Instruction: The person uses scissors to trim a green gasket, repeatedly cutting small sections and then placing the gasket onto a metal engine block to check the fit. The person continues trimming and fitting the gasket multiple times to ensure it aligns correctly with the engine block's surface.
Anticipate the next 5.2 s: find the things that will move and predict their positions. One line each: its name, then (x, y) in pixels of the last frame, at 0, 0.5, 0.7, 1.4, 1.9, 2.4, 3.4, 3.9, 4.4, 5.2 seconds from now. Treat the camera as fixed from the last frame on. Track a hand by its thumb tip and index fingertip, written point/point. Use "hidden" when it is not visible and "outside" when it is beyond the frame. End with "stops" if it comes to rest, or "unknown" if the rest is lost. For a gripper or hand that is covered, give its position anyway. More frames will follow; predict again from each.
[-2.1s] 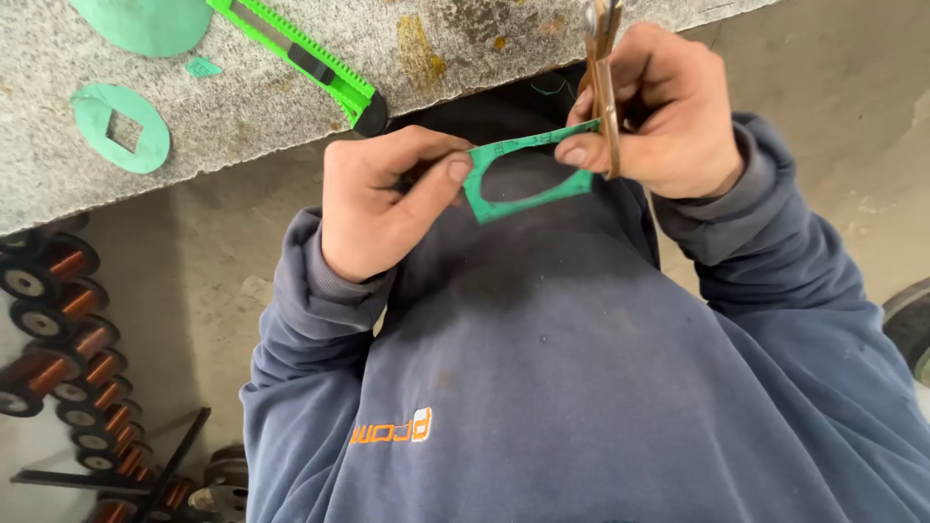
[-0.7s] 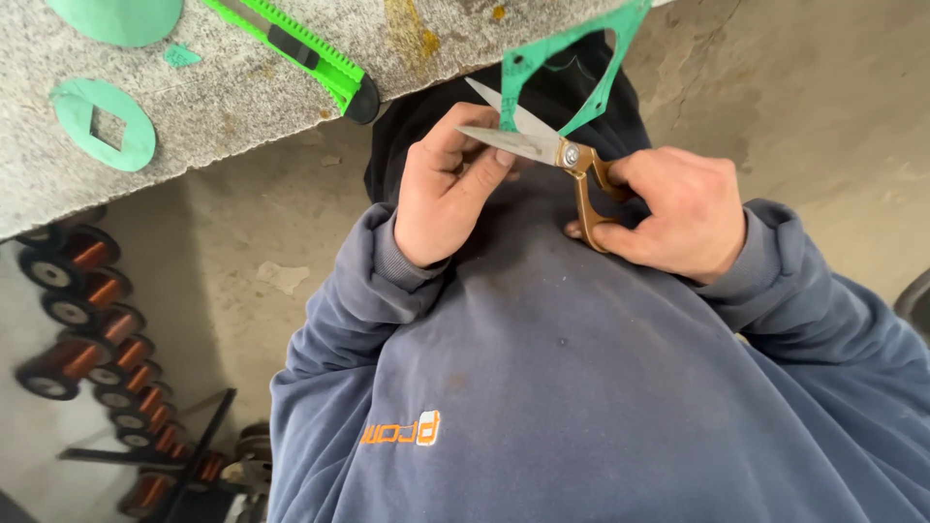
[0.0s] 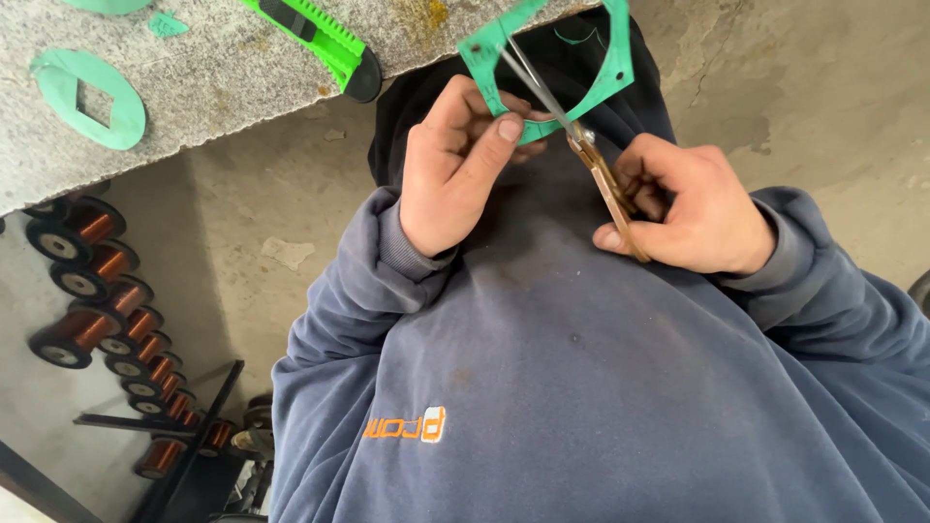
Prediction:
green square gasket: (552, 61) (550, 62) (573, 72) (538, 58) (563, 72) (555, 82) (508, 70) (554, 77) (577, 105) (544, 78)
brass-handled scissors: (584, 142) (581, 141) (575, 139) (568, 149) (575, 157) (575, 161) (653, 159) (709, 59) (708, 62) (688, 84)
left hand: (512, 120)/(518, 112) (512, 125)/(499, 93) (521, 134)/(520, 119) (507, 136)/(498, 130) (510, 156)/(508, 129) (506, 155)/(495, 139) (485, 122)/(465, 93) (529, 144)/(523, 127) (516, 154)/(543, 123) (482, 99)/(493, 67)
right hand: (602, 240)/(625, 197) (584, 218)/(626, 177) (587, 220)/(629, 174) (579, 230)/(615, 182) (586, 213)/(633, 178) (599, 222)/(651, 184) (665, 245)/(681, 182) (622, 122)/(692, 42) (642, 108)/(693, 50) (630, 139)/(667, 97)

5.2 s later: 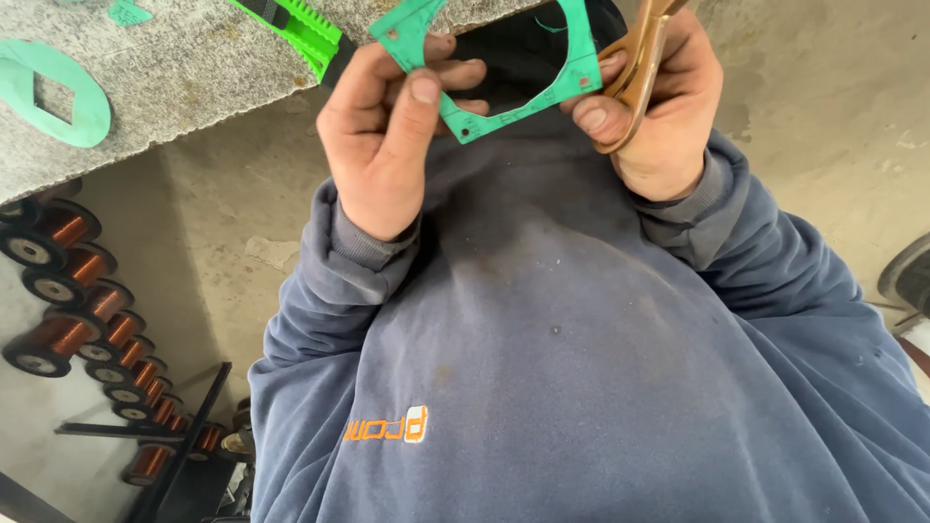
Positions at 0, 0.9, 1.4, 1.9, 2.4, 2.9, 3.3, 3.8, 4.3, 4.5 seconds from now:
green square gasket: (491, 51) (519, 91) (480, 85) (479, 97) (450, 112) (424, 110) (410, 121) (420, 121) (427, 108) (420, 104)
brass-handled scissors: (642, 51) (731, 56) (596, 136) (604, 139) (612, 141) (617, 131) (626, 125) (631, 123) (626, 128) (624, 132)
left hand: (424, 75)/(434, 40) (459, 68)/(477, 37) (414, 71)/(423, 42) (417, 82)/(431, 60) (406, 83)/(451, 88) (394, 88)/(415, 101) (389, 98)/(409, 101) (390, 102)/(420, 111) (428, 117)/(442, 113) (431, 116)/(445, 122)
right hand: (586, 112)/(623, 67) (643, 147)/(689, 92) (633, 235)/(627, 178) (638, 247)/(632, 182) (643, 247)/(623, 179) (642, 243)/(638, 173) (647, 231)/(657, 162) (670, 235)/(632, 138) (650, 248)/(651, 168) (644, 249)/(656, 168)

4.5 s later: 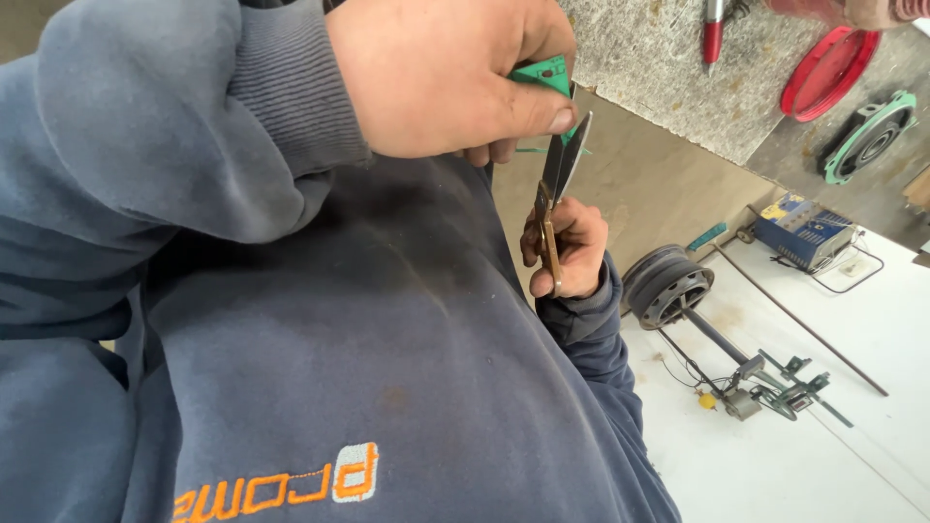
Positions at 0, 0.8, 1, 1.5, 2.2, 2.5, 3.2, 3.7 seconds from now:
green square gasket: (543, 90) (545, 94) (546, 90) (548, 94) (529, 102) (514, 105) (571, 109) (571, 115)
left hand: (563, 109)/(541, 119) (544, 130)/(521, 93) (549, 126)/(530, 101) (550, 121)/(522, 97) (559, 116)/(534, 90) (563, 117)/(546, 81) (553, 118)/(560, 93) (559, 119)/(551, 99)

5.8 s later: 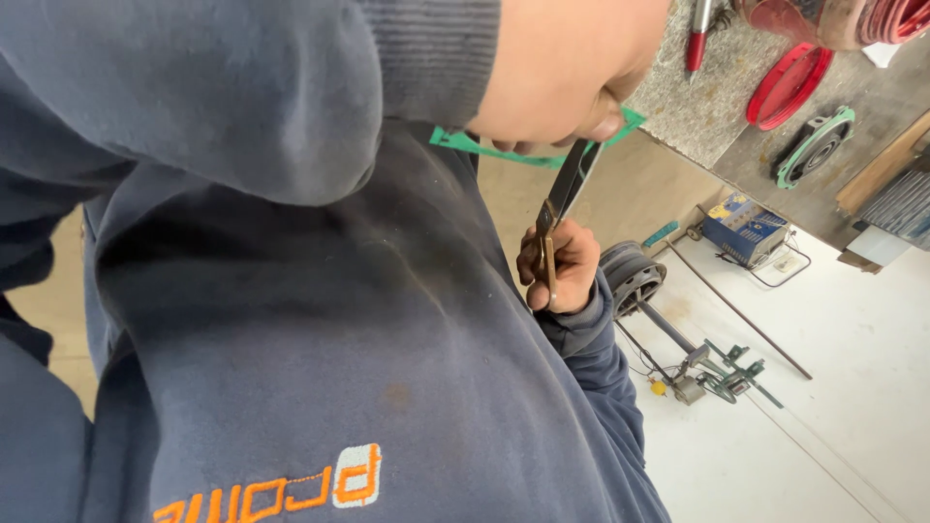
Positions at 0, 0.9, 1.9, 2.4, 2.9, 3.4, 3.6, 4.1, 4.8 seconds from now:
green square gasket: (545, 142) (607, 152) (625, 119) (613, 122) (616, 65) (567, 24) (553, 77) (523, 155) (598, 11)
brass-handled scissors: (548, 218) (553, 216) (570, 212) (562, 213) (566, 240) (590, 158) (683, 159) (653, 129) (608, 40)
left hand: (592, 64)/(547, 76) (600, 156)/(575, 126) (626, 100)/(618, 86) (632, 95)/(613, 98) (605, 24)/(601, 43) (517, 34)/outside (501, 85)/(515, 33) (529, 103)/(523, 94) outside
right hand: (539, 305)/(537, 255) (542, 308)/(541, 253) (550, 298)/(544, 237) (541, 297)/(538, 243) (541, 268)/(516, 243) (528, 220)/(532, 184) (577, 179)/(604, 144) (552, 179)/(584, 156) (580, 97)/(599, 80)

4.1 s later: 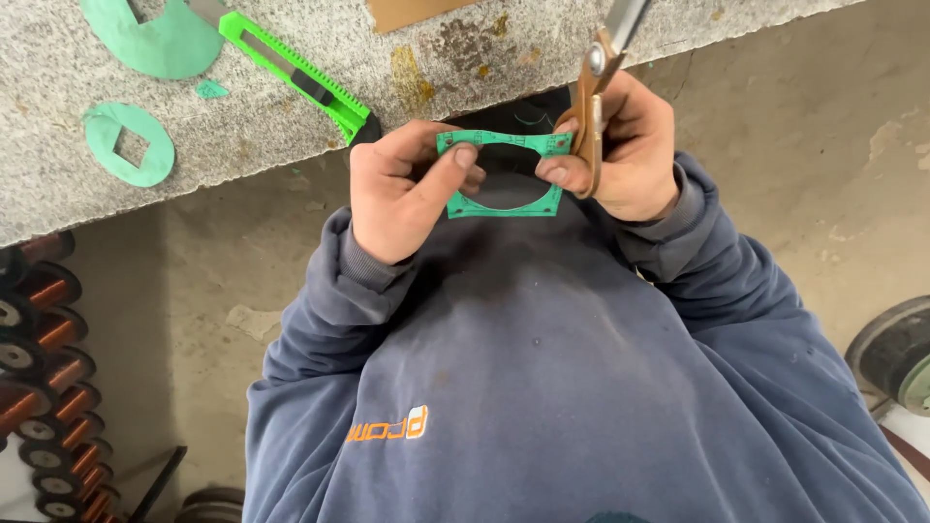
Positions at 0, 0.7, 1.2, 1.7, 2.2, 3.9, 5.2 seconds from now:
green square gasket: (504, 174) (434, 91) outside outside outside outside hidden
brass-handled scissors: (597, 65) (522, 47) (486, 58) (509, 65) stops
left hand: (467, 152)/(472, 144) (379, 84)/(385, 66) outside outside outside outside unknown
right hand: (549, 168)/(575, 127) (574, 73)/(575, 50) (563, 71)/(562, 29) outside outside unknown

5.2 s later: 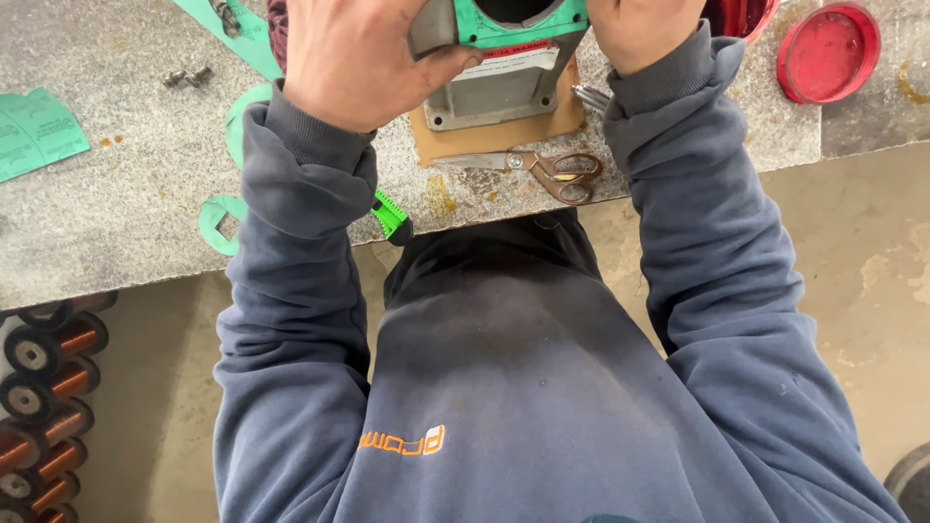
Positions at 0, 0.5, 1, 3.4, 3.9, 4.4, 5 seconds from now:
green square gasket: hidden (524, 11) outside outside (516, 50) (517, 123) (505, 136)
brass-handled scissors: (520, 163) (520, 163) (520, 163) (520, 163) (520, 163) (543, 129) (571, 156)

